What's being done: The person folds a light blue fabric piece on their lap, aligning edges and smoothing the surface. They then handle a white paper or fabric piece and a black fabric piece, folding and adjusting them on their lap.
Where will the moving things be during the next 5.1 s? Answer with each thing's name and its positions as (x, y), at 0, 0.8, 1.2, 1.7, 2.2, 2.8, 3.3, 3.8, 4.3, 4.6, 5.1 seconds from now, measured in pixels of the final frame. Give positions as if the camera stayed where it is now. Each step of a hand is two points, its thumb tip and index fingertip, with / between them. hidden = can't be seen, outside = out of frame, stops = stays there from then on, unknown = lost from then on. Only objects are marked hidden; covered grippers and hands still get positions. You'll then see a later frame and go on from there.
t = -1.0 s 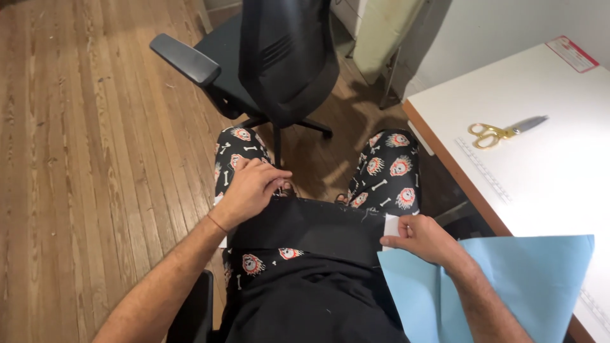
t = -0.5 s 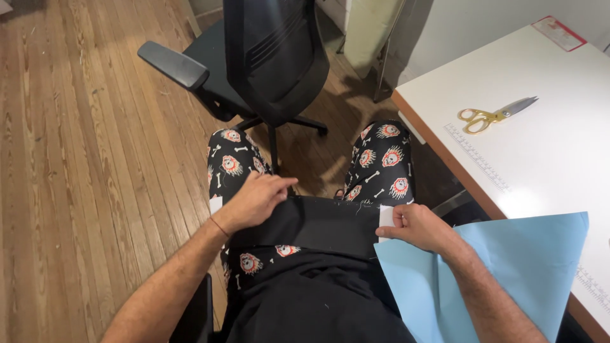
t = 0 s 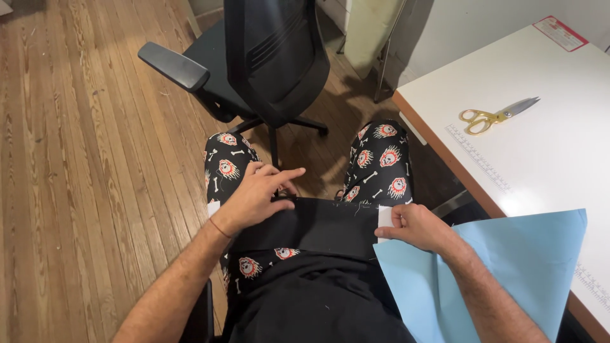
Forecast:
black and white fabric strip: (305, 226) (294, 221) (290, 213) (290, 220) (295, 217) (298, 220) (303, 219) (301, 221) (313, 223) (299, 222) (314, 214)
light blue fabric piece: (486, 274) (409, 238) (431, 241) (430, 245) (431, 246) (428, 241) (440, 241) (443, 243) stops
left hand: (294, 208)/(305, 169) (287, 203)/(296, 177) (229, 154)/(227, 140) (328, 201)/(339, 174) (290, 157)/(289, 157) (328, 198)/(334, 168) (275, 152)/(277, 129) (369, 222)/(372, 178) (343, 175)/(354, 157) (363, 211)/(365, 174) (306, 157)/(306, 116)
right hand: (378, 234)/(400, 232) (310, 207)/(308, 195) (345, 201)/(342, 199) (340, 200)/(334, 203) (342, 206)/(335, 202) (341, 208)/(333, 202) (361, 212)/(352, 205) (376, 212)/(364, 207) stops

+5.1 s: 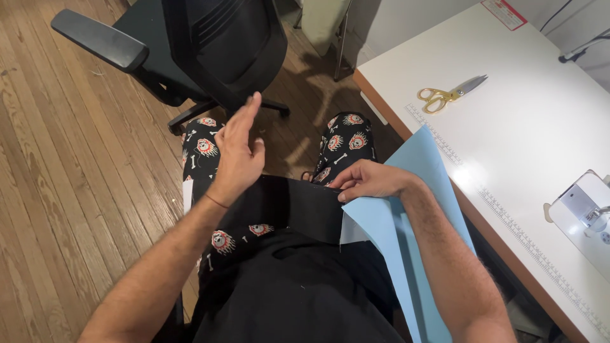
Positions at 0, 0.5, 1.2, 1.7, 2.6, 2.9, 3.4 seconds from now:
black and white fabric strip: (281, 204) (278, 194) (275, 197) (286, 203) (279, 222) (290, 209) (283, 221)
light blue fabric piece: (412, 227) (433, 238) (413, 247) stops
left hand: (269, 145)/(265, 101) (230, 186)/(233, 165) (194, 185)/(194, 161) (341, 165)/(345, 139) (324, 171)/(325, 171) (273, 142)/(274, 154) (331, 181)/(329, 180)
right hand: (340, 199)/(332, 193) (391, 154)/(382, 153) (350, 180)/(382, 161) (355, 171)/(351, 171) (346, 180)/(344, 194) (362, 170)/(356, 187) (356, 183)/(351, 200)

